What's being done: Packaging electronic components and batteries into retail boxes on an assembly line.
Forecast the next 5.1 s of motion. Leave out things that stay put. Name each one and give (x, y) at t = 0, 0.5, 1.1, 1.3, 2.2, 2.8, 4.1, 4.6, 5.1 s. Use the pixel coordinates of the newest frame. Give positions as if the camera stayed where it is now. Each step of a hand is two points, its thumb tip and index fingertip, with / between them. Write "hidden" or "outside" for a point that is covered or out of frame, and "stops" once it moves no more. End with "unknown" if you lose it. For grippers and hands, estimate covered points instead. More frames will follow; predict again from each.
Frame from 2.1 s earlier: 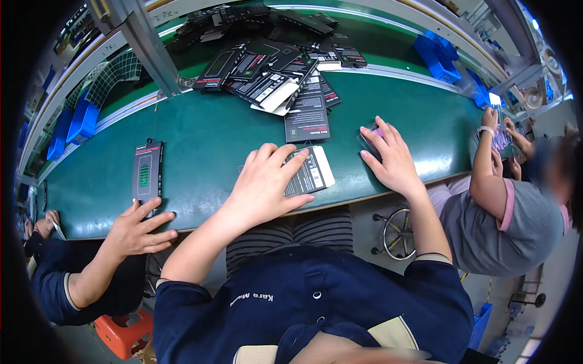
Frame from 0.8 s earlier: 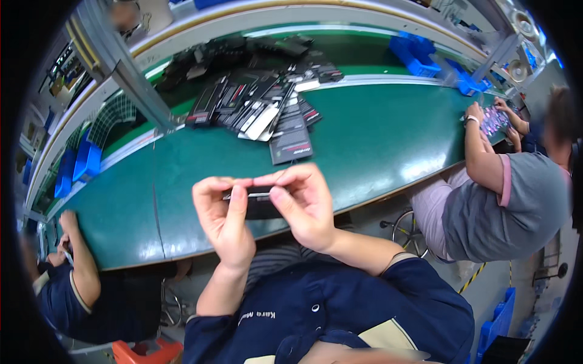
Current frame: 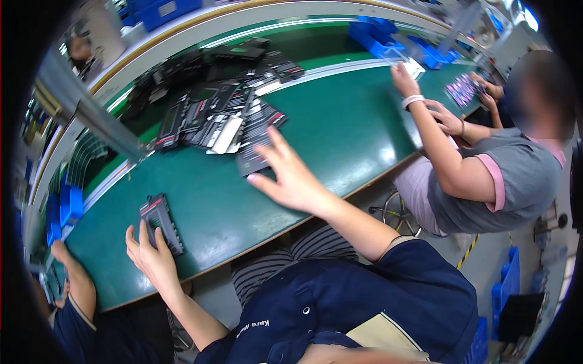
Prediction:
black retail battery box: (161, 226) (162, 228) (162, 228) (162, 228) (162, 228) (162, 228) (162, 228) (161, 221) (100, 246)
black retail battery box: (255, 150) (224, 177) (249, 191) (247, 194) (249, 196) (266, 226) (228, 225) (133, 246) (90, 239)
clear tray with pink and purple parts: hidden hidden (353, 99) (353, 99) (337, 114) (292, 221) hidden hidden hidden
left hand: (159, 231)/(142, 220) (249, 216)/(222, 186) (253, 216)/(233, 184) (256, 219)/(236, 188) (267, 217)/(242, 188) (280, 241)/(265, 197) (183, 212)/(176, 189) (177, 222)/(146, 207) (98, 231)/(86, 223)
right hand: (251, 184)/(256, 151) (334, 138)/(325, 136) (344, 125)/(347, 122) (341, 128)/(343, 125) (339, 120)/(333, 102) (303, 210)/(297, 195) (246, 242)/(253, 239) (237, 187)/(217, 152) (242, 163)/(237, 118)

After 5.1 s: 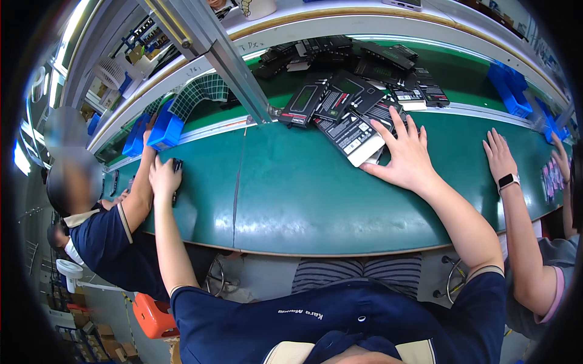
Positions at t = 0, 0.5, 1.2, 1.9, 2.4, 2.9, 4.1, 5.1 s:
black retail battery box: (177, 181) (168, 191) hidden hidden hidden hidden hidden hidden
black retail battery box: (174, 176) (134, 188) (134, 188) (134, 188) (134, 188) (134, 188) (134, 188) hidden
black retail battery box: hidden hidden (255, 179) (375, 216) (360, 204) (353, 208) hidden (186, 191)
clear tray with pink and purple parts: hidden (491, 147) (498, 147) (422, 226) hidden hidden hidden hidden
left hand: (181, 167)/(171, 155) (233, 96)/(221, 91) (253, 208)/(237, 182) (356, 241)/(369, 190) (377, 222)/(345, 178) (342, 182)/(329, 179) (298, 50)/(291, 46) (298, 61)/(290, 58)
right hand: (364, 168)/(373, 122) (389, 165)/(382, 122) (487, 144)/(494, 130) (419, 240)/(423, 215) (378, 197)/(357, 176) (376, 183)/(385, 177) (364, 167)/(360, 139) (361, 166)/(358, 137)

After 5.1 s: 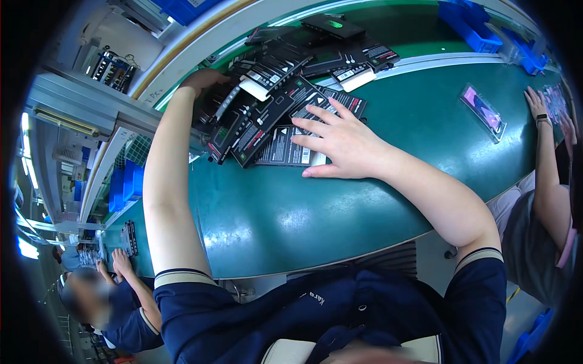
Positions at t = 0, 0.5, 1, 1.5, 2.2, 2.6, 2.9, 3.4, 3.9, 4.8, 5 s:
black retail battery box: hidden hidden (315, 138) (322, 133) (326, 131) (365, 203) (328, 236) (303, 226) (281, 241) (216, 237) (214, 251)
black retail battery box: (287, 147) (287, 147) (287, 147) (287, 147) (287, 147) (287, 147) (287, 147) hidden hidden (287, 172) (318, 220)
clear tray with pink and purple parts: (483, 113) (483, 113) (483, 113) (482, 110) (427, 183) (419, 196) (376, 232) hidden hidden hidden hidden
left hand: (230, 72)/(224, 71) (274, 29)/(269, 17) (275, 31)/(265, 32) (310, 164)/(330, 140) (297, 145)/(346, 114) (353, 228)/(347, 176) (331, 255)/(318, 205) (334, 245)/(278, 211) (278, 224)/(258, 224) (233, 235)/(209, 215) (318, 249)/(309, 218)
right hand: (307, 170)/(297, 139) (312, 154)/(310, 139) (334, 95)/(333, 86) (466, 79)/(471, 68) (422, 197)/(434, 167) (412, 210)/(432, 182) (390, 243)/(386, 214) (344, 202)/(322, 174) (329, 211)/(333, 194) (318, 226)/(306, 182) (399, 184)/(390, 170)

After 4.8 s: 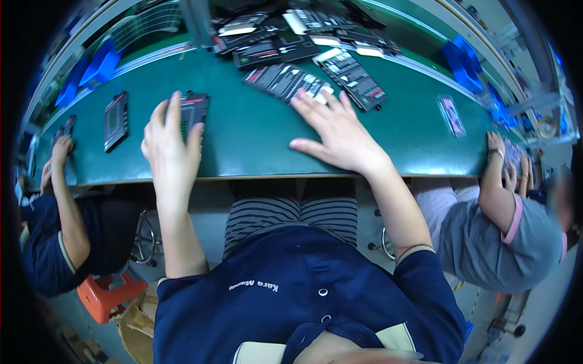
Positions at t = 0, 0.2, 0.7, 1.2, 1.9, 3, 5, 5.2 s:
black retail battery box: (191, 118) (182, 134) (182, 134) (182, 134) (182, 134) hidden hidden hidden
black retail battery box: (287, 84) (305, 131) (314, 142) (318, 138) (311, 126) (179, 134) hidden hidden
black retail battery box: (351, 79) (351, 79) (351, 79) (351, 79) (351, 79) (305, 120) (302, 137) (304, 134)
clear tray with pink and purple parts: (451, 116) (451, 116) (386, 140) (341, 139) hidden hidden hidden hidden
left hand: (201, 131)/(186, 99) (291, 165)/(296, 127) (312, 167)/(311, 114) (318, 167)/(322, 110) (303, 104)/(283, 98) (306, 156)/(306, 121) (314, 126)/(278, 93) (292, 113)/(266, 88)
right hand: (295, 143)/(297, 100) (377, 128)/(369, 118) (378, 157)/(392, 149) (354, 167)/(343, 131) (347, 114)/(351, 101) (398, 114)/(392, 112) (321, 124)/(310, 94) (310, 129)/(311, 111)

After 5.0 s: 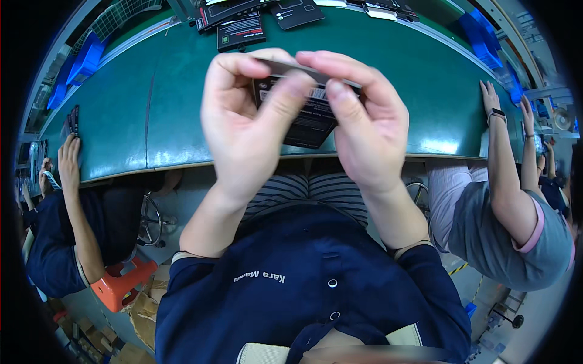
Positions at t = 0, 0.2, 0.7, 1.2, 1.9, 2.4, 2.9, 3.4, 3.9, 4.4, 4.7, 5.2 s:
black retail battery box: (305, 109) (306, 106) (295, 109) (165, 93) (158, 102) (158, 102) (158, 102) (158, 102) (158, 102) (158, 102) hidden hidden
black retail battery box: (240, 31) (240, 31) (240, 31) (244, 33) (258, 78) (304, 101) (322, 122) (314, 91) (294, 111) (212, 112) (163, 97) (157, 105)
black retail battery box: hidden hidden hidden hidden (281, 28) (281, 28) (281, 28) (281, 28) (281, 28) (281, 28) (313, 53) (322, 123)
clear tray with pink and purple parts: hidden hidden hidden (488, 102) (454, 88) (424, 93) (372, 129) hidden hidden hidden hidden hidden
left hand: (320, 95)/(272, 55) (290, 79)/(255, 50) (239, 84)/(221, 60) (171, 85)/(158, 70) (251, 110)/(257, 71) (293, 128)/(299, 82) (322, 153)/(322, 91) (340, 136)/(302, 51) (264, 80)/(248, 57) (195, 102)/(174, 77) (177, 91)/(158, 76) (290, 145)/(299, 112)
right hand: (329, 93)/(314, 55) (315, 99)/(316, 76) (287, 130)/(323, 130) (240, 81)/(241, 48) (450, 97)/(456, 91) (421, 108)/(416, 84) (370, 146)/(364, 116) (362, 99)/(343, 49) (330, 82)/(340, 49) (259, 173)/(268, 153) (302, 111)/(312, 66) (457, 85)/(473, 79)

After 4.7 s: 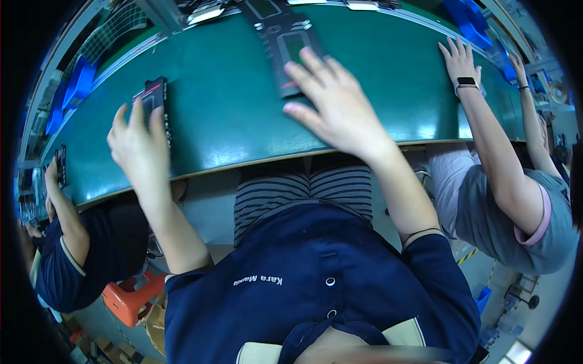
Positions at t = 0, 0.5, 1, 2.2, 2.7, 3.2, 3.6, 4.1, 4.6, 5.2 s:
black retail battery box: hidden hidden hidden hidden hidden hidden (160, 121) (105, 134) stops
black retail battery box: (153, 114) (148, 122) (148, 122) (148, 122) (148, 122) (148, 122) (155, 118) (101, 132) stops
black retail battery box: (293, 53) (307, 120) (294, 111) (297, 79) (278, 105) (230, 110) (147, 112) (94, 130) stops
black retail battery box: (264, 9) (264, 9) (264, 9) (264, 9) (264, 9) (264, 9) (264, 9) (274, 9) (322, 104) (281, 99)
clear tray with pink and purple parts: hidden (463, 69) (433, 72) hidden hidden hidden hidden hidden hidden hidden
clear tray with pink and purple parts: hidden hidden hidden hidden hidden hidden hidden hidden (444, 54) (383, 83)
left hand: (166, 106)/(146, 94) (278, 146)/(283, 112) (294, 141)/(282, 92) (326, 129)/(280, 48) (258, 69)/(233, 60) (217, 110)/(199, 78) (161, 111)/(123, 92) (111, 124)/(97, 105) (289, 164)/(315, 113) (291, 135)/(285, 79)
right hand: (289, 111)/(293, 65) (445, 67)/(461, 59) (427, 76)/(428, 57) (359, 92)/(333, 37) (316, 64)/(320, 51) (256, 170)/(270, 156) (253, 156)/(261, 147) (274, 62)/(276, 23) (367, 77)/(367, 63) (383, 98)/(397, 88)

